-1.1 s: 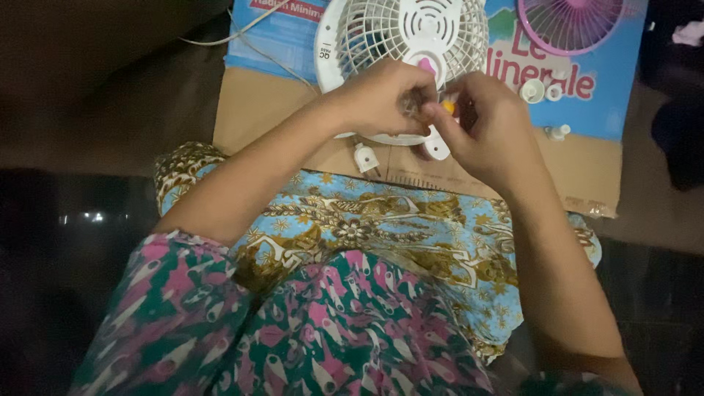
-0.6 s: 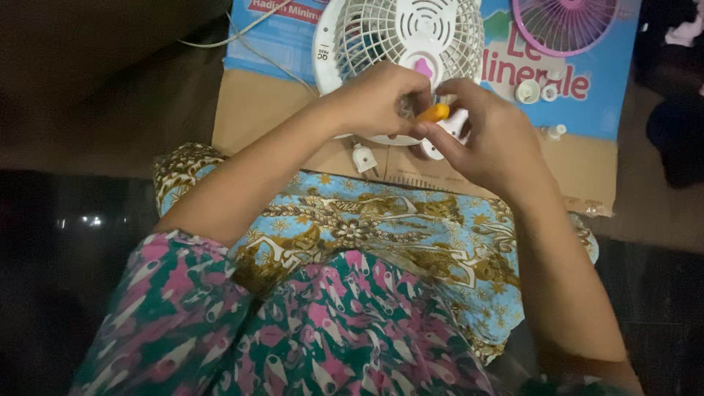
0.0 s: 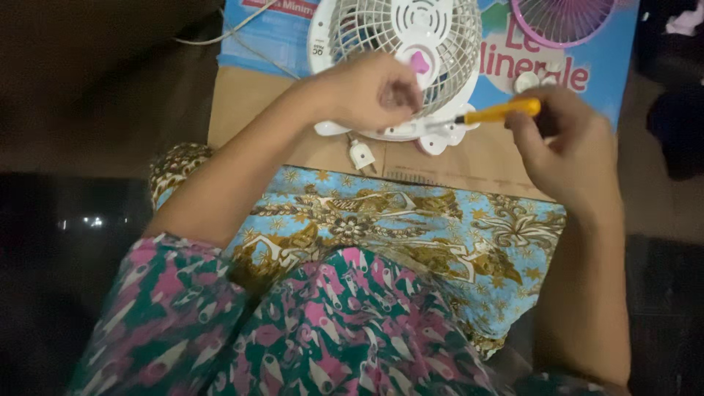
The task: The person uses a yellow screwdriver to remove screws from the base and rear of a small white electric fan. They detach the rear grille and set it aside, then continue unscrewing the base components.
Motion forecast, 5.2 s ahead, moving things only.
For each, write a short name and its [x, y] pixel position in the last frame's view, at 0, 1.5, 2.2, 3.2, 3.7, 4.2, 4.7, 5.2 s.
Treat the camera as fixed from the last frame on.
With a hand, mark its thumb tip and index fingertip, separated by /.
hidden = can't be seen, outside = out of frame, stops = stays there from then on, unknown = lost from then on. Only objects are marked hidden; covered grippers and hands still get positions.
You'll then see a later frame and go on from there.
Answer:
yellow screwdriver: [486, 114] [441, 148] [459, 135] [449, 127] [450, 122] [448, 120] [444, 128] [453, 140]
left hand: [409, 119]/[422, 103] [381, 193]/[410, 144] [448, 147]/[448, 139] [450, 136]/[455, 120] [448, 133]/[447, 115] [445, 131]/[447, 118] [443, 138]/[452, 123] [452, 169]/[450, 136]
right hand: [517, 113]/[518, 100] [475, 157]/[483, 161] [496, 83]/[484, 112] [488, 80]/[466, 128] [494, 81]/[471, 112] [474, 82]/[463, 115] [481, 82]/[477, 119] [489, 90]/[472, 128]

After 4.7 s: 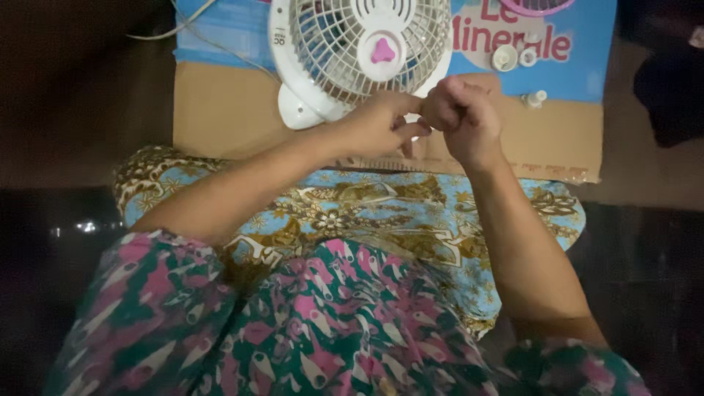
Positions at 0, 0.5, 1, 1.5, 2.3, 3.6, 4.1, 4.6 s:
yellow screwdriver: [427, 121] [435, 133] [442, 140] [439, 143] [426, 137] [438, 134] [431, 142] [444, 124]
left hand: [427, 132]/[435, 116] [437, 162]/[432, 129] [421, 215]/[430, 194] [415, 191]/[413, 182] [420, 163]/[409, 142] [416, 185]/[405, 178] [421, 172]/[409, 162] [439, 134]/[448, 122]
right hand: [458, 73]/[458, 110] [467, 81]/[452, 120] [446, 141]/[475, 148] [443, 145]/[468, 159] [437, 150]/[445, 132] [439, 129]/[475, 138] [470, 157]/[470, 148] [450, 83]/[448, 100]

